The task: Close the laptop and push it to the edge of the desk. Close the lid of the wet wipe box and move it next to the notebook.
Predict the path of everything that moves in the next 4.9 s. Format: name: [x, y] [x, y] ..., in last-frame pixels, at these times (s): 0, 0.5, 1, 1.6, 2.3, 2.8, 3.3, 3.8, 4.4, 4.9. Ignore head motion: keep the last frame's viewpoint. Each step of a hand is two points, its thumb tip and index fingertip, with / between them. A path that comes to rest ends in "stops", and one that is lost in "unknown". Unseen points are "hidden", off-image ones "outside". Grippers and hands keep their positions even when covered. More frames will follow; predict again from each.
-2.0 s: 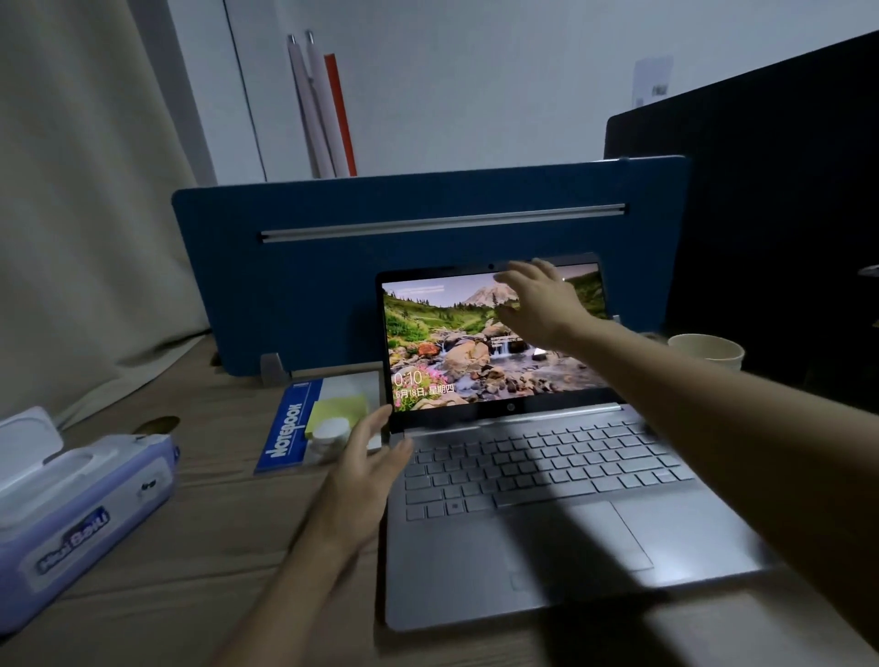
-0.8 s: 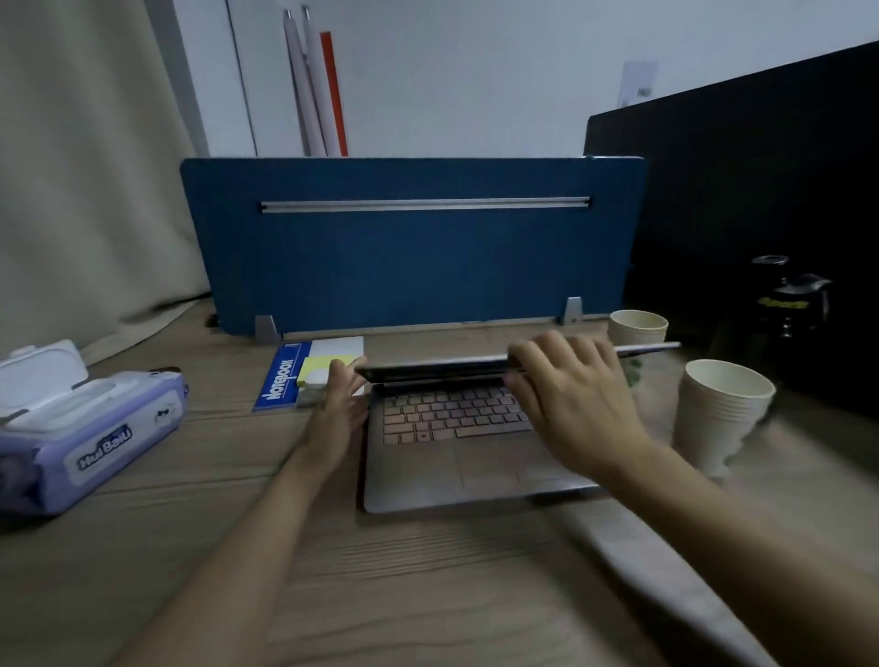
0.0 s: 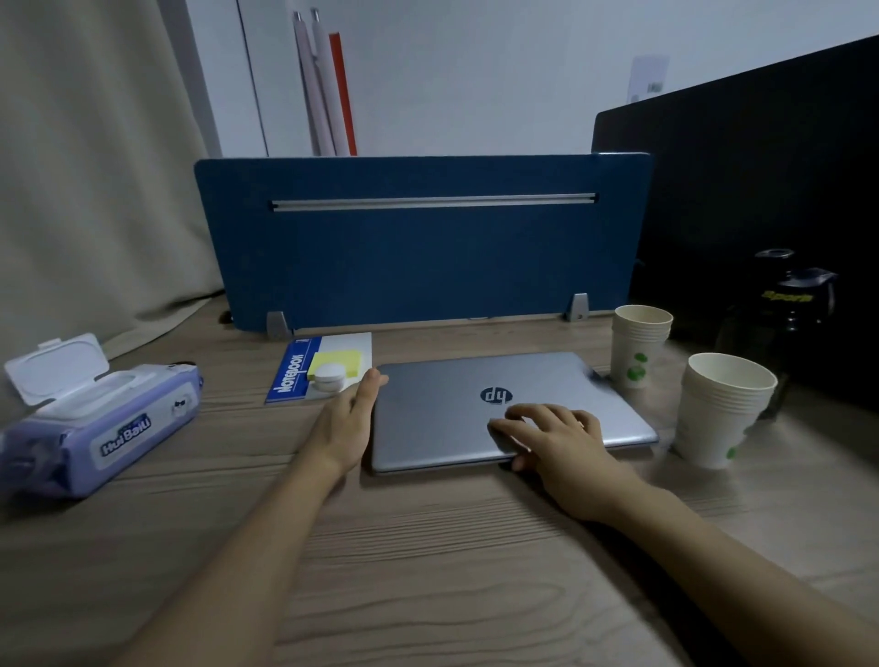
silver HP laptop: [503, 407] [474, 359] [468, 348] stops
purple wet wipe pack: [103, 426] [103, 426] [103, 426] [103, 426] [103, 426] [132, 425] [143, 426] [201, 407] [260, 360] [264, 348]
left hand: [371, 369]/[391, 377] [398, 380]/[393, 373] [404, 376]/[392, 366] [351, 404]/[349, 371] [27, 418]/[16, 400] [55, 384]/[91, 372] [101, 396]/[125, 384] [186, 434]/[155, 377] [234, 374]/[219, 336] [246, 377]/[229, 333]
right hand: [516, 453]/[493, 423] [475, 388]/[459, 368] [474, 375]/[459, 357] [412, 411]/[414, 388] [191, 415]/[202, 395] [176, 392]/[182, 360] [180, 387]/[182, 364] [216, 404]/[221, 378] [306, 387]/[299, 368] [311, 391]/[311, 360]

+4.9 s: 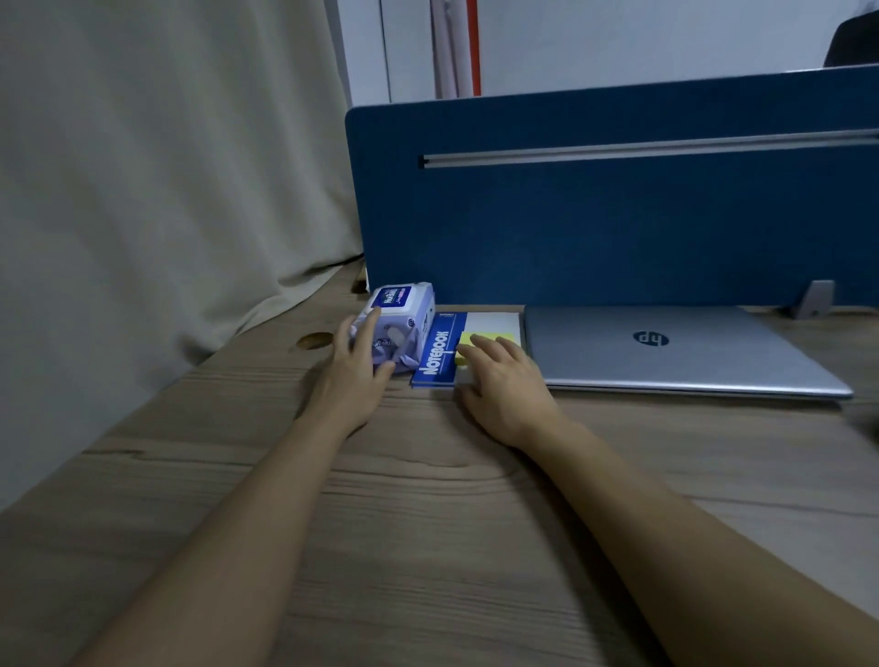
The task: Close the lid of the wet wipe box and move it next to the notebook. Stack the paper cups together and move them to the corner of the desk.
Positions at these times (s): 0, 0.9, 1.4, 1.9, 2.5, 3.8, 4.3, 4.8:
stack of white paper cups: outside outside outside outside outside [848, 280] [795, 260] [802, 260]
stack of white paper cups: outside outside outside outside outside [832, 330] [781, 304] [784, 305]
left hand: [389, 359]/[374, 308] [862, 564]/[843, 491] outside outside outside [811, 369]/[793, 359] [806, 367]/[789, 358] [817, 403]/[803, 380]
right hand: [462, 385]/[460, 346] outside outside outside outside [823, 346]/[839, 337] [785, 315]/[795, 321] [875, 369]/[872, 370]

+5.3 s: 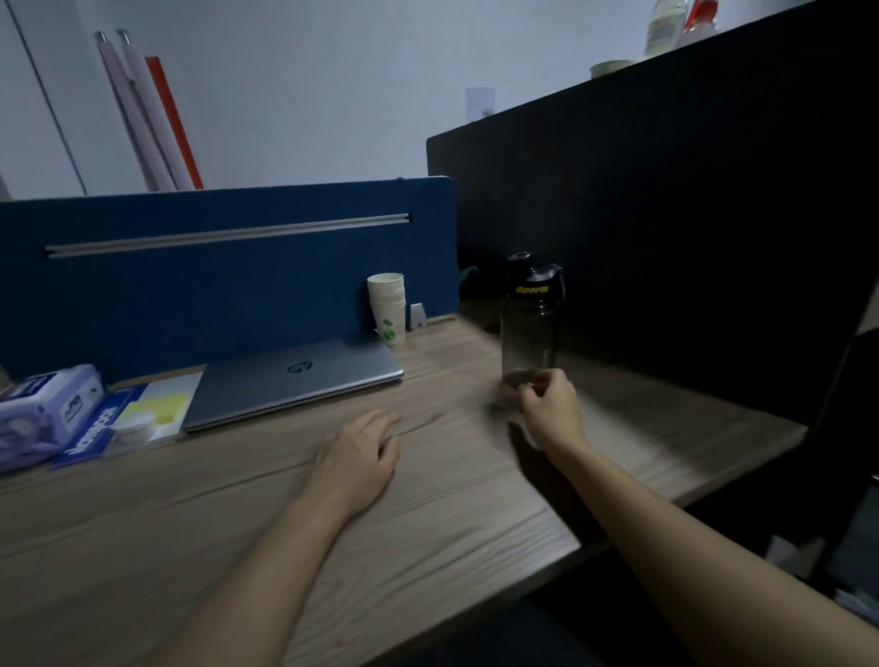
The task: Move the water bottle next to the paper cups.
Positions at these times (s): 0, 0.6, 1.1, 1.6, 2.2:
dark transparent sports water bottle: [530, 327] [503, 322] [441, 306] [427, 295] [425, 292]
left hand: [393, 435]/[398, 411] [353, 407]/[358, 385] [353, 386]/[352, 367] stops
right hand: [524, 383]/[532, 380] [507, 366]/[525, 352] [450, 342]/[467, 338] [430, 331]/[445, 328] [433, 331]/[442, 328]

